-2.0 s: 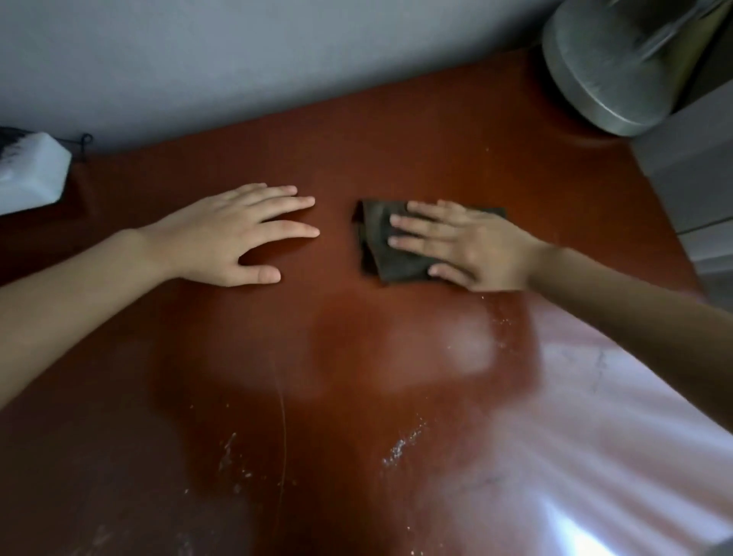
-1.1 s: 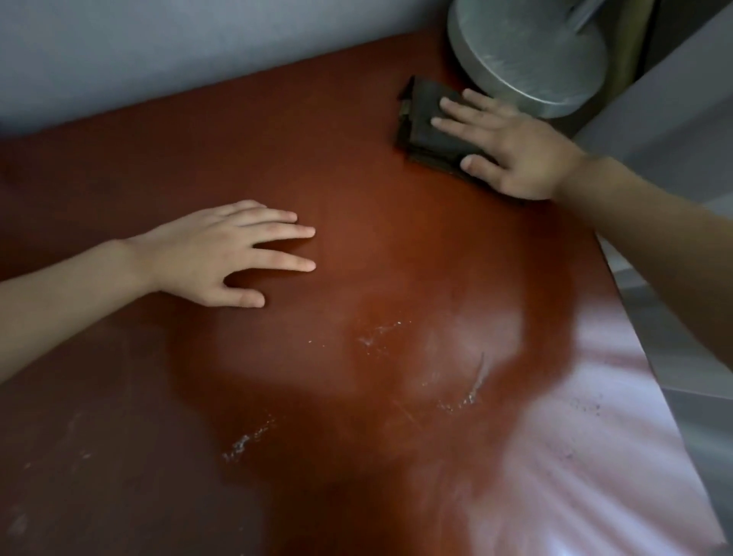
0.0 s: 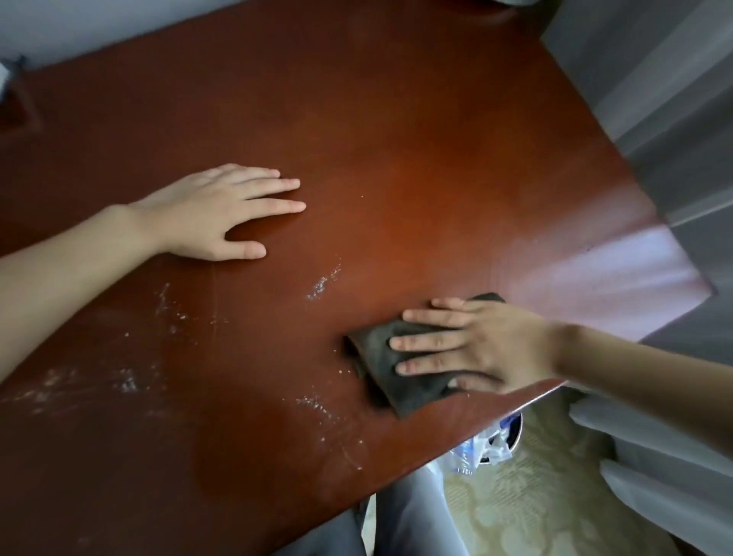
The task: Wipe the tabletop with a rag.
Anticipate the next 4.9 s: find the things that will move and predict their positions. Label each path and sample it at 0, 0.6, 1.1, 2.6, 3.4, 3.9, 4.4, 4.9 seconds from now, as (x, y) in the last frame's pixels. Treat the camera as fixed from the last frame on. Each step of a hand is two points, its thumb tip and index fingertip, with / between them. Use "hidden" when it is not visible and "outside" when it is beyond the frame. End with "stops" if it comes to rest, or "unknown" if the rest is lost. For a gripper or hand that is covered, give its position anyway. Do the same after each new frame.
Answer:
dark green rag: (421, 350) (369, 134) (343, 117) (503, 389) (513, 388) (581, 174) (381, 354) (456, 482)
left hand: (272, 250)/(307, 201) (246, 247)/(284, 204) (199, 250)/(226, 197) (344, 330)/(378, 293) (365, 317)/(400, 281) (359, 314)/(397, 280) (280, 350)/(304, 293) (269, 377)/(293, 314)
right hand: (442, 382)/(397, 360) (370, 163)/(346, 132) (332, 127)/(321, 83) (505, 416)/(466, 380) (528, 399)/(480, 390) (570, 173)/(576, 131) (372, 414)/(352, 336) (457, 520)/(418, 438)

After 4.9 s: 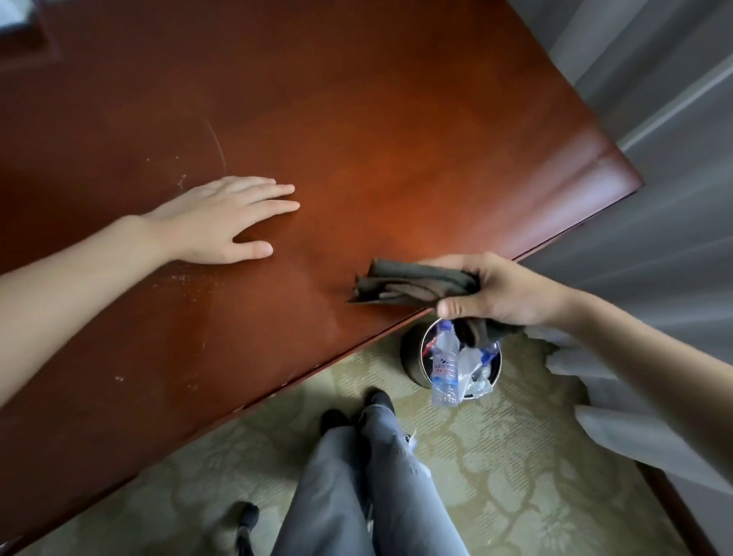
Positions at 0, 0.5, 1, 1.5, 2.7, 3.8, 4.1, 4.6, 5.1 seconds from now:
dark green rag: (433, 291) (339, 257) (270, 270) (138, 324) (121, 236) (194, 166) (162, 263) (137, 5) (143, 2)
left hand: (276, 247)/(295, 201) (186, 275)/(221, 233) (65, 272)/(115, 236) (56, 286)/(98, 260) (134, 226)/(137, 236) (191, 184)/(230, 171) (158, 247)/(190, 260) outside (163, 17)/outside
right hand: (435, 316)/(402, 266) (303, 278)/(303, 238) (253, 259)/(270, 219) (136, 298)/(153, 268) (302, 230)/(321, 200) (294, 214)/(306, 180) (286, 162)/(295, 133) (274, 113)/(273, 91) (274, 115)/(273, 97)

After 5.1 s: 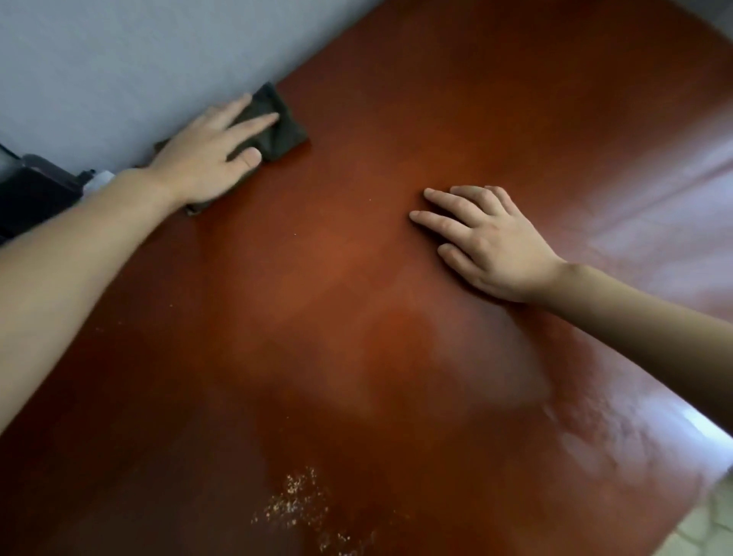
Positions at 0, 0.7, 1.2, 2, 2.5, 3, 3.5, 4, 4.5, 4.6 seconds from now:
dark green rag: (238, 143) (349, 178) (200, 231) (65, 341) (199, 390) (208, 433) outside (400, 554) (216, 549) (169, 535)
left hand: (262, 151)/(273, 115) (365, 197)/(386, 162) (221, 232)/(239, 196) (77, 339)/(82, 293) (224, 420)/(246, 363) (225, 439)/(239, 381) outside outside/(454, 524) outside/(260, 505) (196, 552)/(218, 495)
right hand: (439, 242)/(419, 212) (470, 255)/(460, 218) (432, 305)/(418, 261) (370, 381)/(360, 325) (387, 391)/(371, 335) (497, 474)/(472, 405) (524, 478)/(494, 417) (538, 519)/(498, 423) (458, 514)/(435, 459) (446, 512)/(429, 457)

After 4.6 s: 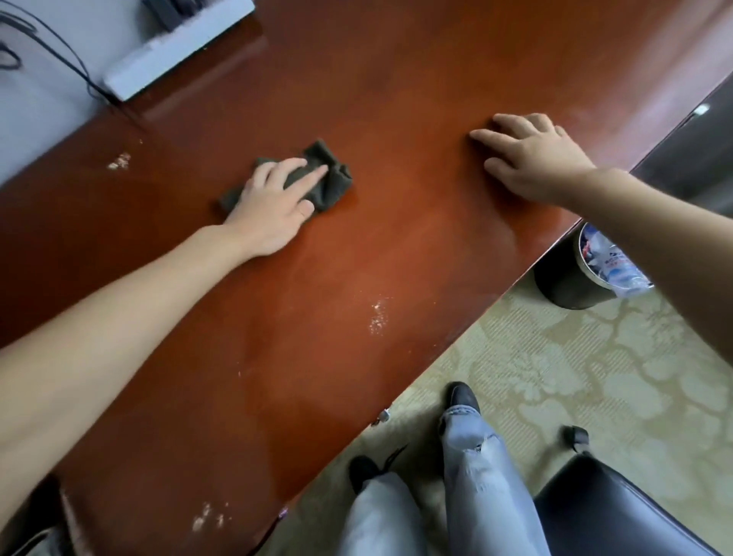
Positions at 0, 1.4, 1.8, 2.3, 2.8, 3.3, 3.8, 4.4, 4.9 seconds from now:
dark green rag: (291, 187) (200, 232) (163, 137) (100, 180) outside (170, 144) (113, 150) (3, 294) outside
left hand: (309, 199)/(323, 166) (200, 253)/(228, 223) (165, 149)/(184, 120) (106, 202)/(132, 175) outside/(17, 177) (182, 154)/(195, 118) (124, 159)/(135, 126) (13, 308)/(48, 278) outside/(5, 183)
right hand: (486, 159)/(472, 129) (308, 176)/(303, 146) (259, 141)/(248, 113) (192, 166)/(188, 152) (193, 170)/(191, 158) (247, 125)/(247, 93) (238, 142)/(239, 108) (157, 215)/(156, 181) (162, 216)/(159, 180)

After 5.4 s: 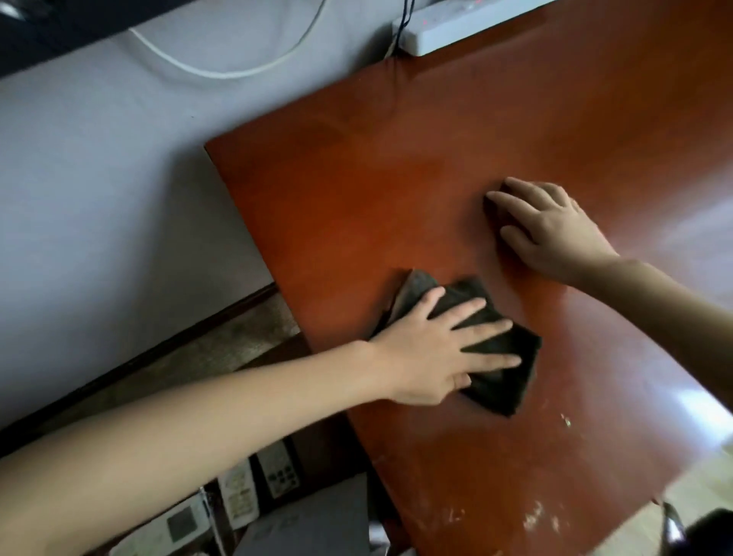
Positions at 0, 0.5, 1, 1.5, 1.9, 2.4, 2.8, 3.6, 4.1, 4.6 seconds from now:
dark green rag: (460, 340) (320, 201) (485, 410) (503, 302) (515, 401) (432, 406) (457, 476) outside outside outside
left hand: (467, 368)/(514, 343) (347, 225)/(363, 188) (495, 451)/(554, 428) (532, 343)/(568, 306) (517, 442)/(583, 426) (434, 446)/(497, 427) (442, 534)/(516, 518) outside outside outside
right hand: (505, 228)/(491, 192) (572, 323)/(566, 275) (617, 387)/(615, 335) (648, 398)/(639, 351) (641, 453)/(627, 394) (597, 495)/(588, 429) (593, 480)/(590, 430) outside outside outside

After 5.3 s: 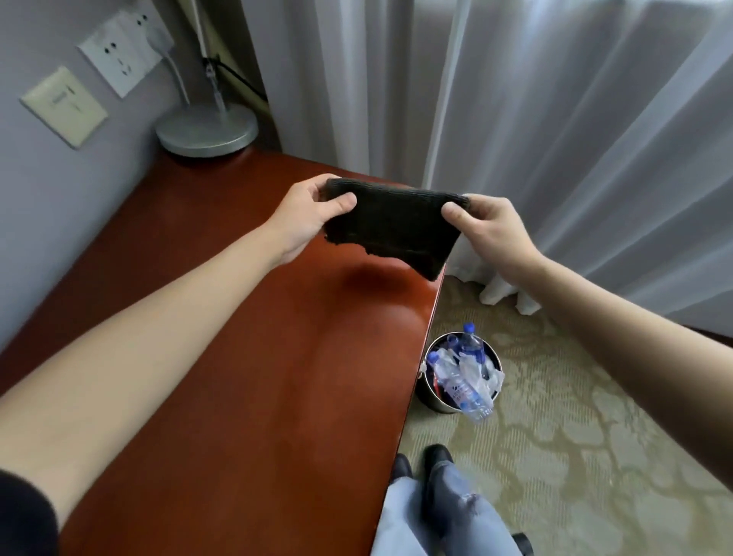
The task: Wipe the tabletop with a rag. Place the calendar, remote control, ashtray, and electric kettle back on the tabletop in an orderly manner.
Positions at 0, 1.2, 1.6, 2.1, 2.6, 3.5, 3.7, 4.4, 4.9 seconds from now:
dark green rag: (394, 224) (392, 281) (389, 286) (389, 286) (389, 286) hidden hidden hidden hidden
left hand: (353, 203)/(355, 194) (345, 315)/(350, 293) outside/(290, 514) outside unknown
right hand: (444, 207)/(434, 209) (421, 300)/(410, 276) (363, 509)/(341, 485) outside unknown

